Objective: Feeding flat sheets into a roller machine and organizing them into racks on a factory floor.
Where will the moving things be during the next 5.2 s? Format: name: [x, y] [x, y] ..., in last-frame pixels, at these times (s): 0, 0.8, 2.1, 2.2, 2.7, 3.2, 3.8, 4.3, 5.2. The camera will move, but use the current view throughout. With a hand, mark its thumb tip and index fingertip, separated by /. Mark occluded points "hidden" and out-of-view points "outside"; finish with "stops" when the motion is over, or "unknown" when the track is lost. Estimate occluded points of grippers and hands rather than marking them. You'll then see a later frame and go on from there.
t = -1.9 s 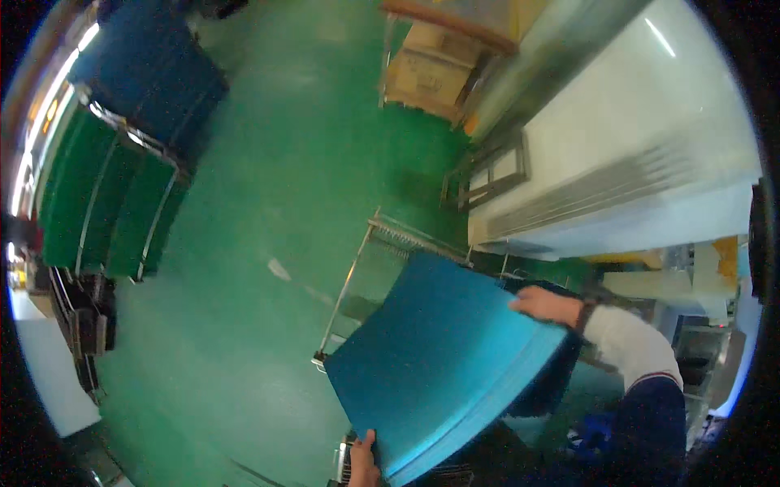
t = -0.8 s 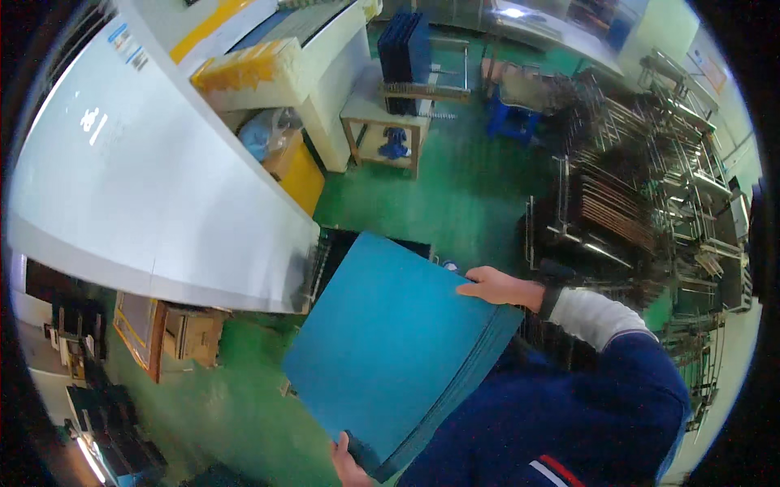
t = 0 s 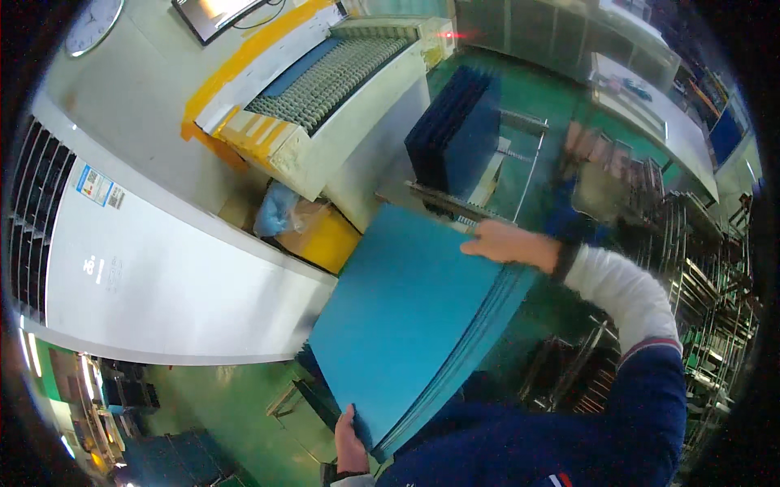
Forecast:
thick stack of blue sheets: [412, 323] [400, 209] [431, 137] [423, 140] [398, 131] [391, 139] stops
single blue sheet: hidden hidden hidden hidden hidden hidden [465, 108] [455, 112] [360, 41]
left hand: [349, 409]/[357, 407] [352, 295]/[368, 295] [374, 162]/[383, 168] [371, 158]/[381, 164] [352, 176]/[363, 172] [351, 195]/[369, 191] [469, 233]/[468, 234] [467, 216]/[467, 218] [416, 242]/[419, 243]
right hand: [463, 248]/[478, 246] [398, 114]/[413, 112] [449, 81]/[455, 84] [447, 81]/[455, 86] [416, 60]/[425, 74] [482, 95]/[475, 85] [478, 117]/[472, 107] [480, 120]/[480, 116] [418, 6]/[416, 10]

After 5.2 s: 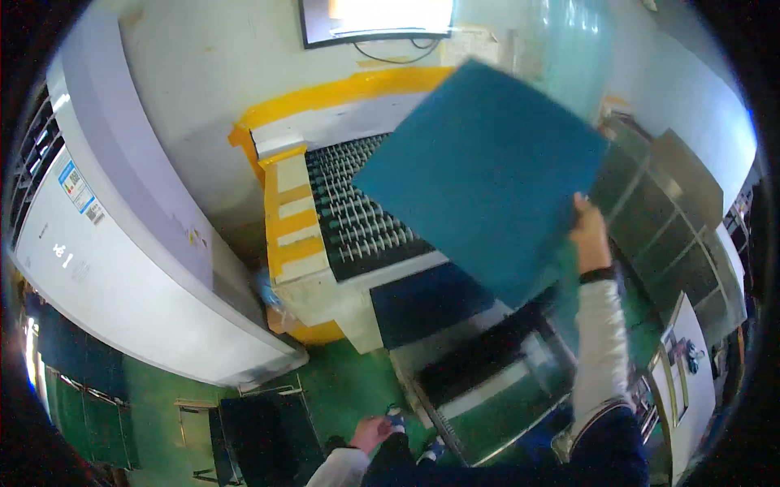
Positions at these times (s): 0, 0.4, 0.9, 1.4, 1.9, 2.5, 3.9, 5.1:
single blue sheet: [481, 183] [430, 197] [414, 187] [411, 170] [397, 148] stops
left hand: [381, 419]/[384, 421] [359, 433]/[361, 428] [360, 411]/[363, 412] [358, 427]/[356, 425] [342, 428]/[346, 428] outside outside [222, 481]/[226, 482]
right hand: [578, 194]/[571, 192] [479, 212]/[478, 214] [424, 221]/[430, 200] [406, 195]/[415, 179] [398, 198]/[408, 194] [378, 238]/[399, 244] [213, 420]/[228, 418] [207, 405]/[210, 403]

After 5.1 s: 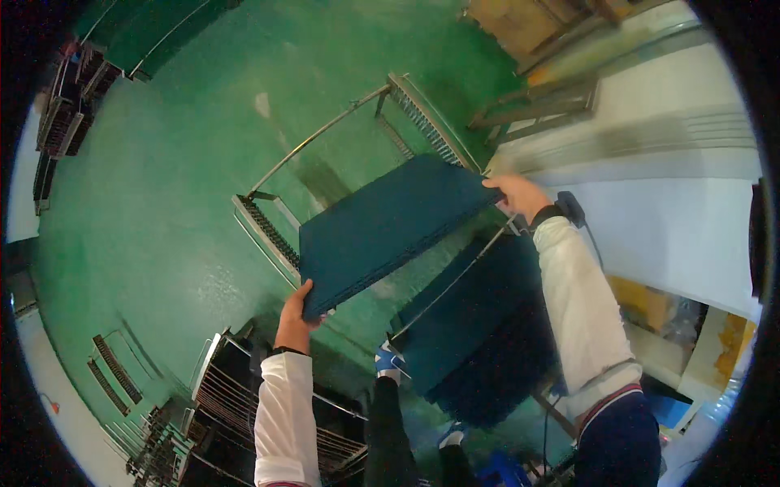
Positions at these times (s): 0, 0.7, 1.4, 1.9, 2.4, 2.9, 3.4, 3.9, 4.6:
thin stack of blue sheets: [390, 231] [429, 307] outside [636, 473] [652, 448] [653, 436] [644, 427] [659, 411] [659, 407]
left hand: [308, 281]/[314, 287] [309, 393]/[321, 379] outside outside [652, 452]/[650, 459] [660, 427]/[658, 433] [653, 416]/[651, 420] [670, 398]/[665, 409] [672, 431]/[664, 432]
right hand: [486, 181]/[491, 184] [576, 265]/[568, 268] [646, 483]/[639, 484] unknown

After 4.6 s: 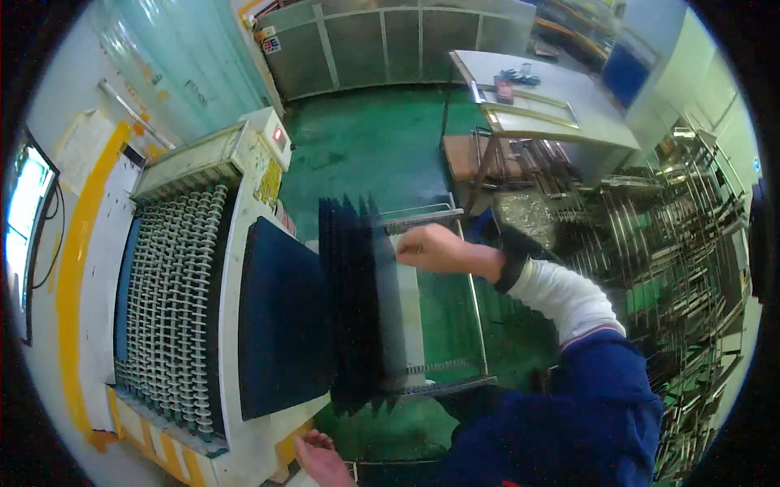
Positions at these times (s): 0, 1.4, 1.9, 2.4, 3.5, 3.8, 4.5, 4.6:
single blue sheet: hidden hidden hidden [398, 357] [176, 291] [153, 301] [146, 310] [146, 310]
left hand: [299, 442]/[310, 431] [461, 437]/[467, 430] [469, 440]/[471, 435] [498, 435]/[497, 431] [510, 411]/[508, 405] [509, 401]/[505, 397] [517, 401]/[517, 398] [513, 396]/[513, 394]
right hand: [401, 262]/[401, 254] [399, 325]/[384, 324] [389, 310]/[385, 304] [369, 283]/[355, 269] [208, 251]/[206, 251] [189, 280]/[193, 284] [186, 312]/[173, 303] [194, 314]/[187, 305]

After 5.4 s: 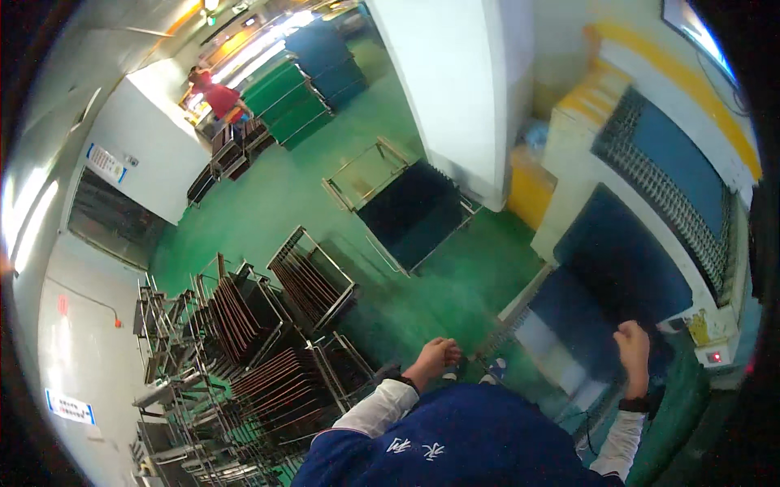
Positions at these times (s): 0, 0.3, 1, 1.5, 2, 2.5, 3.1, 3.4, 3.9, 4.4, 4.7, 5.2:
single blue sheet: [585, 323] [588, 320] [625, 316] [667, 273] [662, 267] [656, 233] [658, 231] [659, 226] [665, 225] [665, 223] [664, 220] [679, 224]
left hand: [451, 341]/[454, 343] [425, 344]/[428, 346] [421, 352]/[423, 356] [434, 349]/[434, 353] [426, 342]/[427, 348] [425, 348]/[427, 351] [427, 353]/[427, 354] [427, 355]/[427, 356] [434, 354]/[434, 356] [430, 358]/[430, 362] [430, 356]/[428, 360] [403, 322]/[404, 326]
right hand: [616, 337]/[622, 330] [611, 331]/[619, 322] [686, 348]/[694, 337] [685, 365]/[684, 359] [675, 323]/[673, 327] [658, 283]/[653, 282] [662, 277]/[657, 276] [663, 274]/[659, 272] [668, 270]/[664, 268] [668, 266]/[665, 265] [670, 265]/[665, 265] [668, 285]/[664, 281]

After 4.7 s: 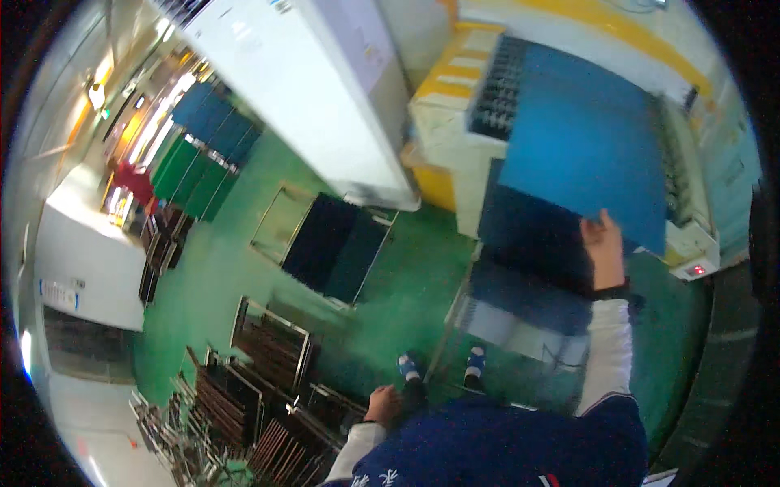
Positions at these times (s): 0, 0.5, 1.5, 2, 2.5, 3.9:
single blue sheet: [585, 158] [602, 157] [604, 131] [604, 131] hidden hidden
slotted metal rack frame: [285, 223] [285, 223] [285, 223] [285, 223] [285, 223] [217, 224]
left hand: [392, 386]/[393, 389] [357, 362]/[360, 365] [302, 331]/[305, 334] [289, 294]/[292, 296] [263, 270]/[265, 273] [216, 217]/[217, 219]
right hand: [605, 210]/[599, 211] [608, 237]/[603, 232] [477, 316]/[470, 318] [451, 277]/[444, 283] [339, 246]/[335, 251] [284, 209]/[287, 214]

